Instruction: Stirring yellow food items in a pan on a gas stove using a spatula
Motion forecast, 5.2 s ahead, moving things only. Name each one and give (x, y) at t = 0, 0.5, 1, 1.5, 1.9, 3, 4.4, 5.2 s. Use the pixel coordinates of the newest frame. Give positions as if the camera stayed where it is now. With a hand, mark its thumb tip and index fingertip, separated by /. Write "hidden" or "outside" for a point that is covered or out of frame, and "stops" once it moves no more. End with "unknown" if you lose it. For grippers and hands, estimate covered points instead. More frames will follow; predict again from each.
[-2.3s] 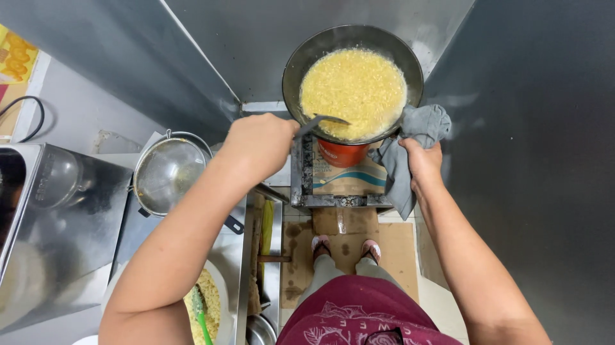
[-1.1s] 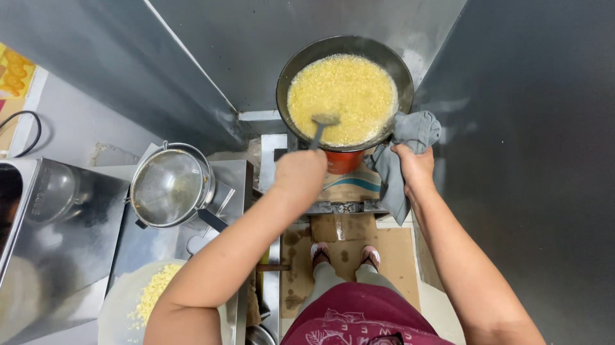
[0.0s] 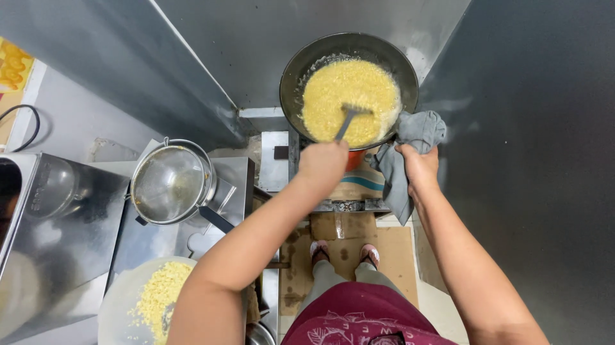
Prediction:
gray slotted spatula: (348, 119) (347, 117) (348, 115) (350, 117) (349, 122) (329, 109) (324, 133) (348, 99)
left hand: (336, 155)/(337, 155) (335, 151)/(336, 150) (336, 149)/(336, 146) (335, 153)/(336, 149) (339, 158)/(340, 157) (324, 145)/(325, 146) (298, 154)/(303, 153) (331, 132)/(333, 131)

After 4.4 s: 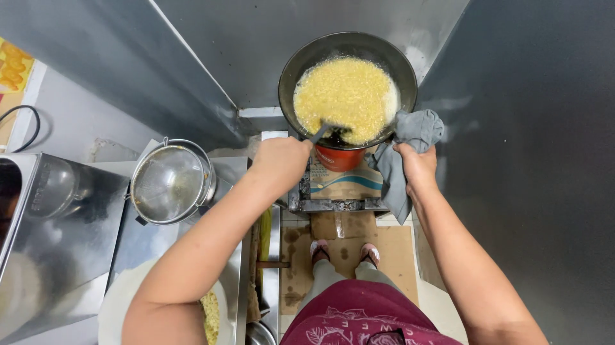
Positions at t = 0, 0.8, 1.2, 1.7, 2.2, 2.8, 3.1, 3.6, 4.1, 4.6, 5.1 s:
gray slotted spatula: (322, 131) (346, 97) (336, 128) (308, 139) (320, 128) (343, 129) (319, 125) (327, 130) (330, 133) (336, 134) (346, 131)
left hand: (296, 153)/(300, 151) (329, 130)/(331, 130) (306, 148)/(312, 152) (282, 154)/(281, 154) (316, 164)/(316, 166) (335, 165)/(335, 162) (318, 167)/(318, 174) (323, 174)/(323, 181) (325, 180)/(327, 183) (332, 174)/(332, 175) (342, 168)/(341, 163)

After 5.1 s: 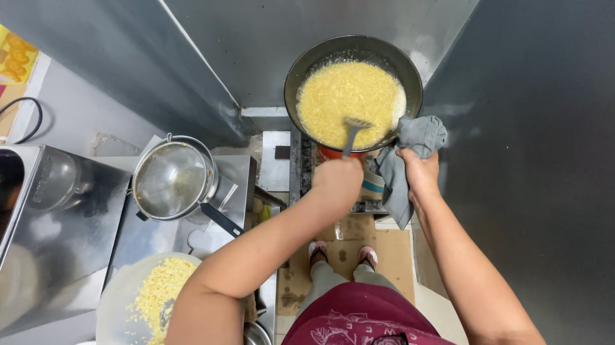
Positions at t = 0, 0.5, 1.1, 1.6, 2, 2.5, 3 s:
gray slotted spatula: (352, 134) (354, 130) (346, 109) (339, 107) (354, 112) (348, 111) (300, 86)
left hand: (346, 171)/(346, 166) (346, 165)/(346, 159) (335, 146)/(335, 137) (329, 144)/(330, 136) (339, 149)/(341, 139) (336, 147)/(337, 145) (283, 124)/(284, 115)

